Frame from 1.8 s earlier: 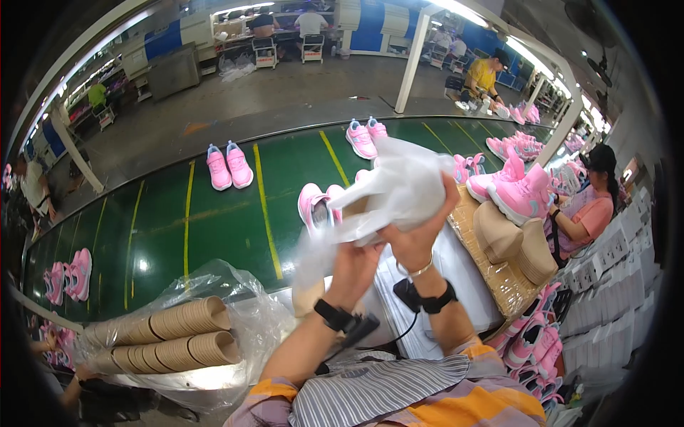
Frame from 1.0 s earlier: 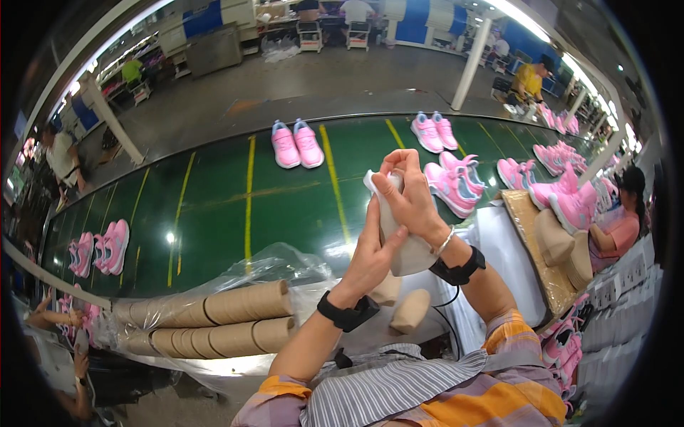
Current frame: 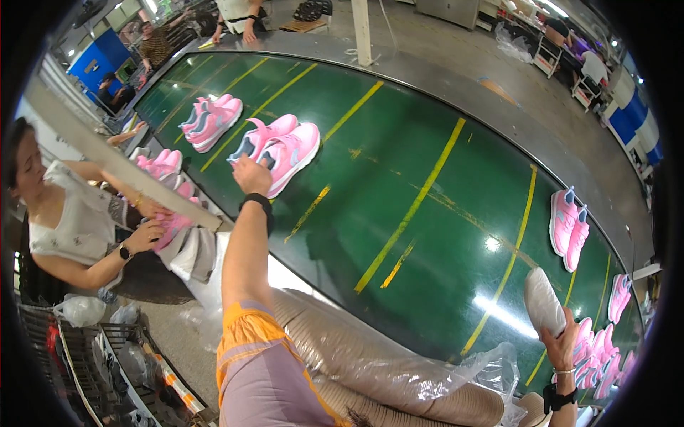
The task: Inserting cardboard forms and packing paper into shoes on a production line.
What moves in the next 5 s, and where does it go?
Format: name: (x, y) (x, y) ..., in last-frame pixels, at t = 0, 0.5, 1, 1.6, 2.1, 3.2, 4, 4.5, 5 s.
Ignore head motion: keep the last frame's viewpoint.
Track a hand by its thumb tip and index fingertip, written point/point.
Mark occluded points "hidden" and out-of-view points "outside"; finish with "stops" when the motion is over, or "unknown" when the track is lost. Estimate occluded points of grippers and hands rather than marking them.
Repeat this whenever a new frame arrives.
cardboard form wrapped in white paper: (544, 303) (537, 318) (538, 329) (517, 324) hidden hidden hidden hidden hidden
pink strap sneaker: (265, 139) (272, 161) (488, 267) (523, 311) (513, 293) (531, 323) stops
pink strap sneaker: (292, 157) (315, 172) (538, 299) stops
brown cardboard shoe form: hidden hidden hidden hidden hidden (468, 418) outside (570, 414) hidden
left hand: (264, 163)/(243, 154) (293, 182)/(288, 179) (496, 298)/(488, 294) (520, 311)/(523, 303) (524, 322)/(528, 312) outside/(482, 406) outside (562, 425)/(571, 413) outside
right hand: (546, 329)/(557, 309) (525, 310)/(535, 285) (534, 356)/(556, 330) (508, 334)/(527, 319) (492, 337)/(499, 319) (472, 420)/(469, 420) (564, 419)/(571, 415) unknown

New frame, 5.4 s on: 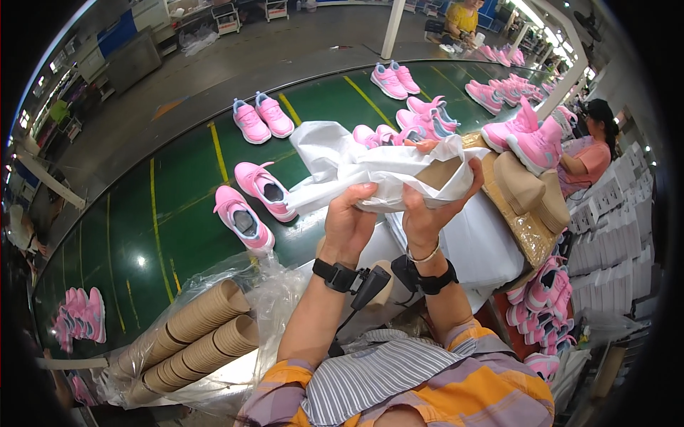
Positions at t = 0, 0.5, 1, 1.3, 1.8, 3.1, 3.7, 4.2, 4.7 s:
pink strap sneaker: (244, 219) (244, 219) (244, 219) (244, 219) (244, 219) (279, 206) (338, 168) stops
pink strap sneaker: (265, 190) (265, 190) (265, 190) (270, 192) (271, 193) (288, 169) (351, 141) stops
brown cardboard shoe form: (427, 177) (351, 170) (290, 165) (314, 190) (282, 197) hidden hidden hidden hidden
white packing paper sheet: (379, 171) (341, 169) (290, 165) (315, 192) (282, 197) hidden hidden hidden hidden
left hand: (370, 187)/(377, 163) (327, 181)/(324, 158) (280, 168)/(288, 161) (275, 190)/(269, 179) (275, 181)/(272, 175) (214, 294)/(206, 288) (136, 301)/(129, 296) (93, 330)/(87, 327) (89, 317)/(79, 317)
right hand: (406, 184)/(471, 152) (353, 157)/(392, 123) (304, 196)/(309, 161) (328, 198)/(329, 177) (282, 199)/(284, 179) (296, 197)/(283, 171) (325, 165)/(303, 135) (174, 290)/(158, 279) (192, 284)/(185, 273)

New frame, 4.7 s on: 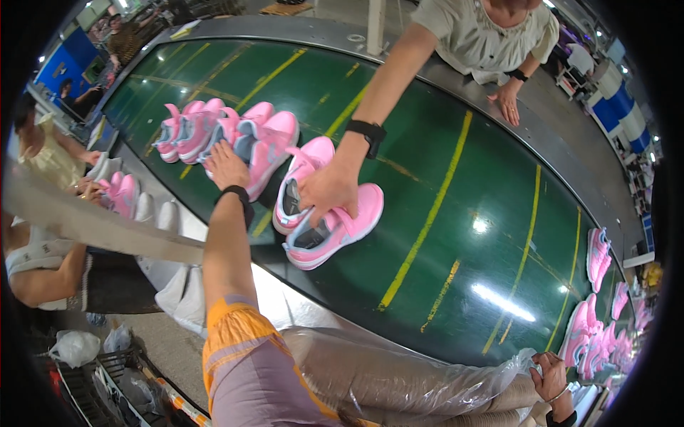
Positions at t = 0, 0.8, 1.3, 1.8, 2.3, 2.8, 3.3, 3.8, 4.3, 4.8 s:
pink strap sneaker: (237, 132) (483, 252) (540, 327) stops
pink strap sneaker: (268, 152) (476, 287) (554, 337) stops
brown cardboard shoe form: hidden hidden (526, 388) (512, 385) outside outside outside (584, 415) hidden (591, 395)
left hand: (244, 160)/(226, 143) (462, 282)/(456, 266) (512, 399)/(540, 380) (506, 396)/(522, 371) outside outside outside/(565, 422) (576, 418)/(588, 411) unknown
right hand: (531, 373)/(536, 361) (543, 417)/(550, 413) (522, 397)/(522, 394) (519, 386)/(515, 386) (575, 408)/(583, 403) (573, 408)/(580, 402) (576, 410)/(576, 409) unknown

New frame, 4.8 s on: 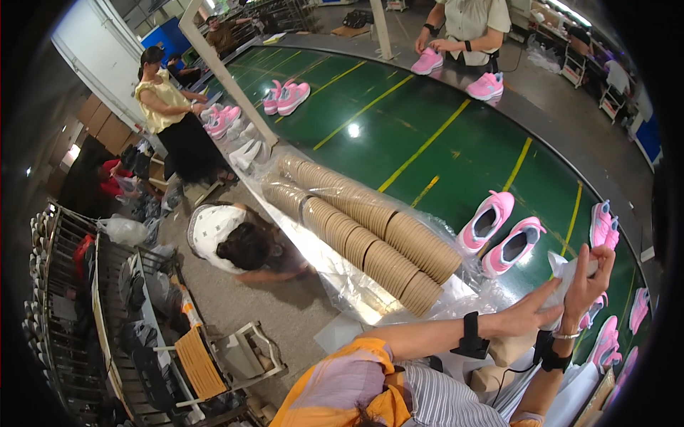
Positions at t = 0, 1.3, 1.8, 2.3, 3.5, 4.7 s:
pink strap sneaker: (485, 222) (512, 233) (504, 236) (521, 248) stops
white packing paper sheet: (563, 288) hidden (507, 235) hidden hidden hidden
brown cardboard shoe form: hidden hidden hidden hidden (509, 393) (604, 357)
white packing paper sheet: hidden hidden hidden hidden (538, 420) (595, 360)
left hand: (557, 295)/(558, 269) (520, 243)/(518, 242) (522, 245)/(519, 244) (502, 217)/(500, 214) (500, 395)/(513, 388) (588, 355)/(595, 361)
right hand: (587, 250)/(593, 251) (505, 246)/(509, 247) (500, 259)/(507, 248) (510, 251)/(514, 248) (565, 389)/(569, 387) unknown

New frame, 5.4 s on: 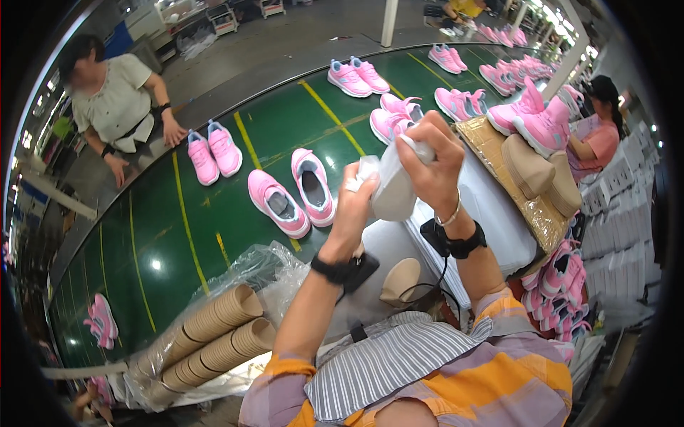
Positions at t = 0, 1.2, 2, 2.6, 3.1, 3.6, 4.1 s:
pink strap sneaker: (313, 187) (321, 186) (339, 168) stops
pair of pink sneakers: (556, 258) (556, 258) (556, 258) (554, 258) (539, 250) (575, 277) (540, 255)
pink strap sneaker: (558, 351) (558, 351) (558, 351) (547, 352) (544, 356) (546, 366) (590, 304)
pink strap sneaker: (554, 373) (554, 373) (554, 373) (550, 370) (551, 374) (552, 384) (603, 323)
left hand: (375, 173)/(377, 163) (310, 173)/(310, 164) unknown
right hand: (399, 146)/(408, 140) (319, 186)/(324, 168) (519, 317)/(530, 314) (535, 369)/(543, 374) (537, 372)/(546, 380) (542, 384)/(546, 395) (608, 328)/(614, 324)

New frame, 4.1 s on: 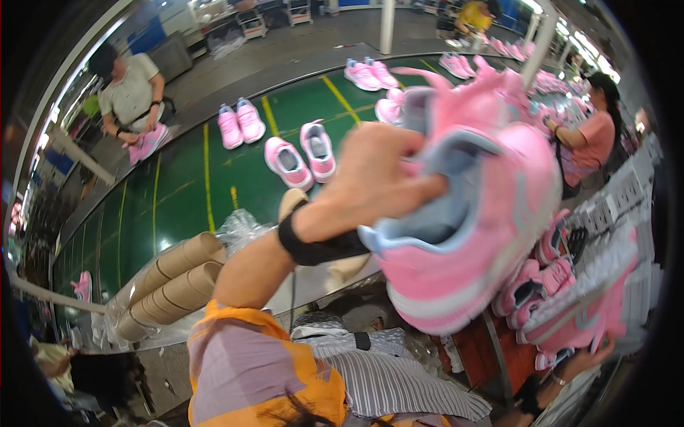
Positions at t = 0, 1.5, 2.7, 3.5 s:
pair of pink sneakers: (470, 197) (194, 200) stops
pink strap sneaker: (577, 304) (224, 190) (227, 199) (245, 188)
pink strap sneaker: (593, 326) (226, 159) (246, 185) (268, 176)
left hand: (429, 182)/(420, 162) (221, 206)/(221, 192) (224, 206)/(225, 193) (202, 292)/(191, 277)
right hand: (600, 333)/(608, 330) (258, 206)/(259, 193) (262, 217)/(257, 204) (229, 279)/(218, 261)

